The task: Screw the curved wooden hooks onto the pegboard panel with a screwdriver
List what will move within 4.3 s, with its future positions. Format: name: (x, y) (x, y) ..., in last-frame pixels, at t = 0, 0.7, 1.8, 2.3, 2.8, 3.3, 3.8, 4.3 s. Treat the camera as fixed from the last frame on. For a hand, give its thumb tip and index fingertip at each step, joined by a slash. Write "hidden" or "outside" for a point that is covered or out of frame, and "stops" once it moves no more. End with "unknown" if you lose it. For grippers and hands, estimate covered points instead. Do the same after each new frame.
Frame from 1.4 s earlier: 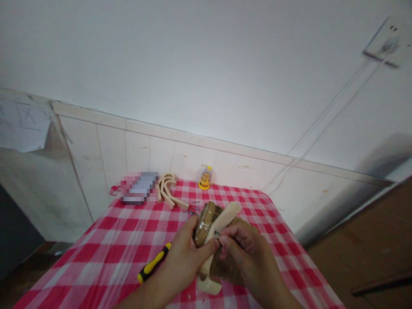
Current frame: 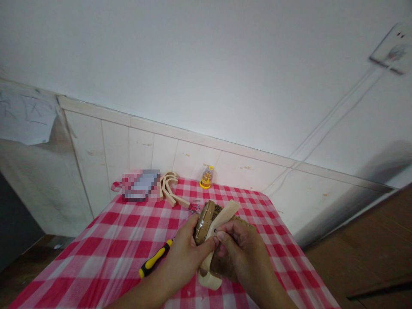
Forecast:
brown pegboard panel: (224, 262) (232, 285) outside (191, 296) (216, 272) (211, 255) (209, 256) (208, 258)
curved wooden hook: (212, 238) (205, 244) (115, 303) (167, 249) (212, 237) (210, 234) (208, 233) (206, 235)
yellow and black screwdriver: (156, 258) hidden hidden (206, 200) (247, 217) (231, 211) stops
small metal screw: (216, 231) hidden (133, 281) (176, 238) (215, 234) (213, 230) (210, 230) (209, 230)
left hand: (222, 236)/(214, 221) (214, 242)/(212, 241) (126, 306)/(152, 274) (174, 249)/(178, 247) (210, 241)/(212, 238) (210, 240)/(211, 234) (205, 241)/(203, 233) (208, 245)/(210, 225)
right hand: (220, 231)/(219, 241) (215, 228)/(208, 234) (160, 246)/(156, 236) (204, 208)/(204, 203) (239, 214)/(239, 220) (229, 214)/(229, 213) (225, 219)/(226, 219) (226, 216)/(226, 217)

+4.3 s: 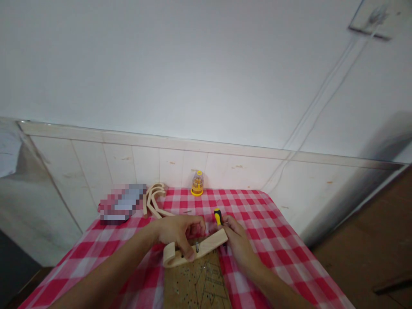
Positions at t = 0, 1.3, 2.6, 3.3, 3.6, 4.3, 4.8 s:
brown pegboard panel: (194, 283) outside stops
curved wooden hook: (194, 252) (193, 255) (188, 256) stops
yellow and black screwdriver: (219, 220) (226, 225) (207, 221) (206, 223) stops
left hand: (194, 267)/(200, 239) (197, 262)/(201, 250) (196, 257)/(198, 251) (196, 260)/(199, 251) (196, 258)/(200, 251) (196, 258)/(199, 251) (196, 258)/(198, 254)
right hand: (217, 226)/(218, 226) (215, 235)/(219, 231) (205, 224)/(211, 202) (205, 225)/(208, 203) (206, 226)/(207, 205) (199, 228)/(203, 206) (206, 225)/(207, 203)

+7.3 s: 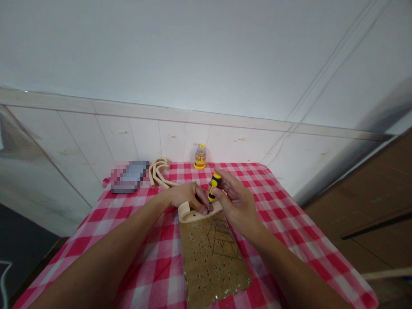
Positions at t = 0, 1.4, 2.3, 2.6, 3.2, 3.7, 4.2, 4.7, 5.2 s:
right hand: (214, 189)/(214, 168) (215, 189)/(217, 170) (218, 192)/(218, 174) stops

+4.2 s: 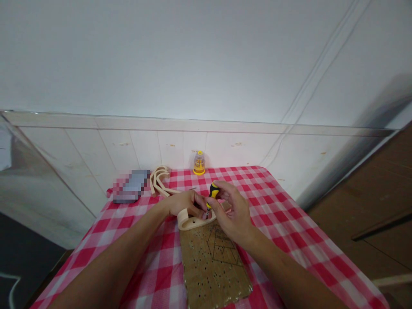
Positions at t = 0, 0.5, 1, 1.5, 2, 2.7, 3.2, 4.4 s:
curved wooden hook: (196, 223) (196, 223) (196, 224) (195, 223) (194, 223) (195, 232) stops
yellow and black screwdriver: (212, 196) (211, 194) (212, 195) (210, 195) (210, 195) (209, 204) stops
left hand: (209, 221)/(208, 219) (209, 220)/(204, 221) (210, 221)/(206, 220) (208, 220)/(203, 219) (206, 220)/(202, 217) (208, 230)/(206, 226) stops
right hand: (212, 198)/(213, 182) (212, 196)/(212, 181) (213, 197)/(212, 182) (211, 201)/(207, 185) (211, 200)/(207, 184) (212, 204)/(208, 189) (209, 200)/(210, 187) (209, 205)/(208, 190)

